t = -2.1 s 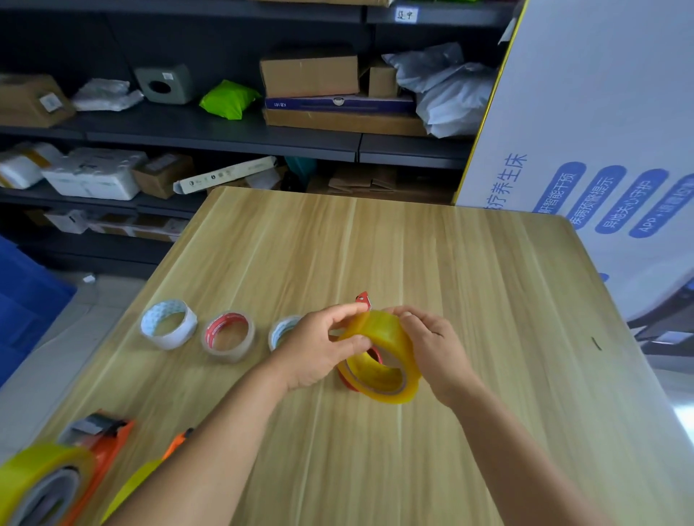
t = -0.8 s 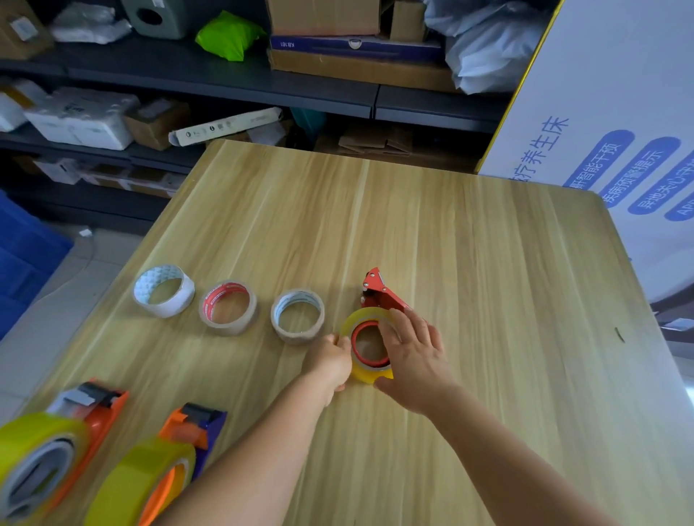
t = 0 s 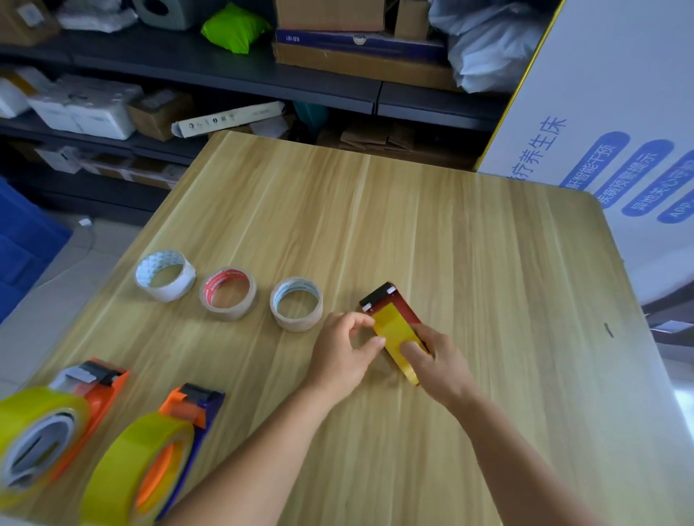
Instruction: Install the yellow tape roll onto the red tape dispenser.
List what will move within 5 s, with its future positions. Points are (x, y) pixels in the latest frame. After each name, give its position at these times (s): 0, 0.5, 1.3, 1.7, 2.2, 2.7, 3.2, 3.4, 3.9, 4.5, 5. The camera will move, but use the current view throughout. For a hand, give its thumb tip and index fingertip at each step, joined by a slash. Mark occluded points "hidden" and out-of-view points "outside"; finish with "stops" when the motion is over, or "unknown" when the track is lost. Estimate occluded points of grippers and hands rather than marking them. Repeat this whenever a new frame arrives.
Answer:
yellow tape roll: (398, 338) (417, 357) (403, 347) (394, 343) (402, 339) (412, 335) (427, 329) (433, 326) (450, 318) (470, 337) (470, 336)
red tape dispenser: (395, 318) (412, 371) (408, 359) (395, 345) (399, 327) (413, 320) (424, 317) (431, 321) (468, 317) (495, 339) (494, 333)
left hand: (381, 337)/(374, 322) (398, 332)/(397, 336) (367, 311)/(373, 316) (381, 300)/(384, 322) (376, 297)/(375, 308) (373, 271)/(372, 284) (394, 258)/(393, 274) (408, 257)/(401, 273) (436, 203)/(429, 225) (426, 146)/(426, 168) (466, 116)/(472, 138)
right hand: (406, 345)/(398, 348) (408, 357)/(409, 342) (388, 352)/(410, 320) (380, 340)/(387, 305) (387, 341)/(409, 290) (395, 345)/(419, 313) (388, 324)/(431, 273) (394, 320)/(425, 283) (416, 304)/(454, 257) (432, 328)/(464, 272) (433, 316)/(467, 266)

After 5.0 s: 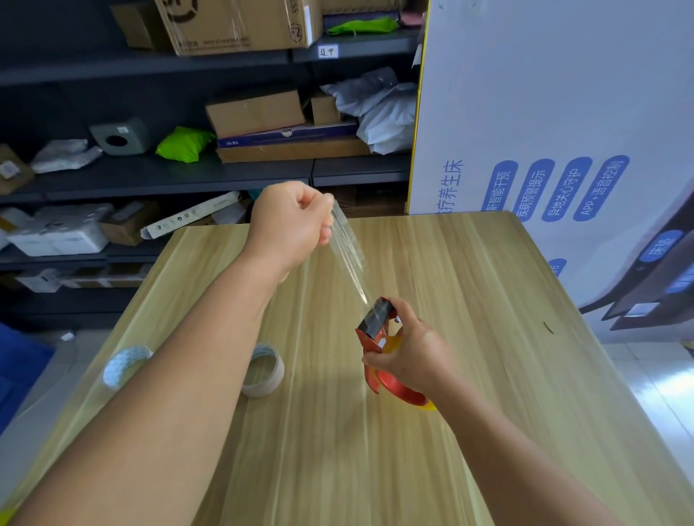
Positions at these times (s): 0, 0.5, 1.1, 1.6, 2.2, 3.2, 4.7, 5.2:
yellow tape roll: (399, 363) (405, 383) (392, 364) (382, 369) (372, 370) (319, 413) outside outside
red tape dispenser: (385, 356) (387, 365) (371, 343) (360, 349) (352, 343) (295, 387) outside outside
left hand: (325, 194)/(332, 209) (285, 254)/(288, 257) (306, 328)/(306, 324) (312, 341)/(313, 332) (330, 353)/(340, 357) (321, 457)/(290, 394) outside outside
right hand: (362, 353)/(386, 301) (368, 363)/(383, 304) (357, 335)/(382, 265) (353, 324)/(360, 281) (347, 307)/(360, 272) (291, 335)/(303, 305) outside outside

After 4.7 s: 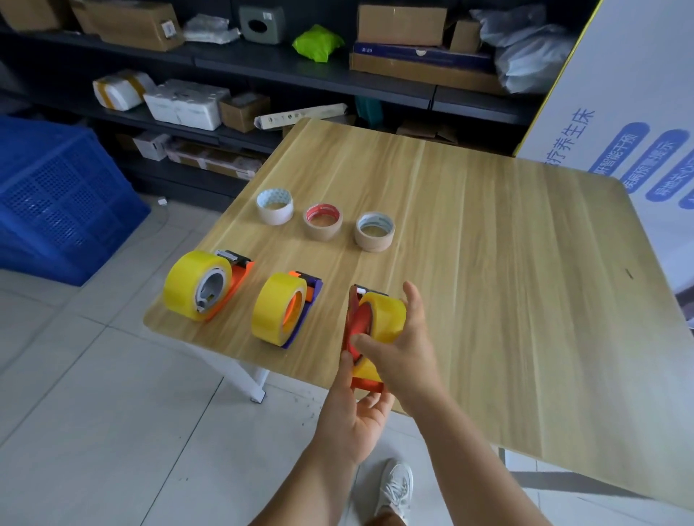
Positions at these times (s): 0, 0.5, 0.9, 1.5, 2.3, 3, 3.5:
red tape dispenser: (362, 338) (369, 341) (356, 341) (362, 338) (367, 333) (373, 331) (376, 332)
left hand: (356, 348)/(373, 351) (346, 363)/(383, 363) (349, 370)/(375, 360) (357, 339)/(372, 351) (360, 339)/(374, 361) (372, 333)/(359, 304) (371, 332)/(363, 303)
right hand: (350, 339)/(403, 277) (368, 316)/(367, 318) (357, 329)/(354, 328) (366, 319)/(368, 315) (367, 315)/(366, 309) (376, 313)/(382, 304) (376, 310)/(388, 302)

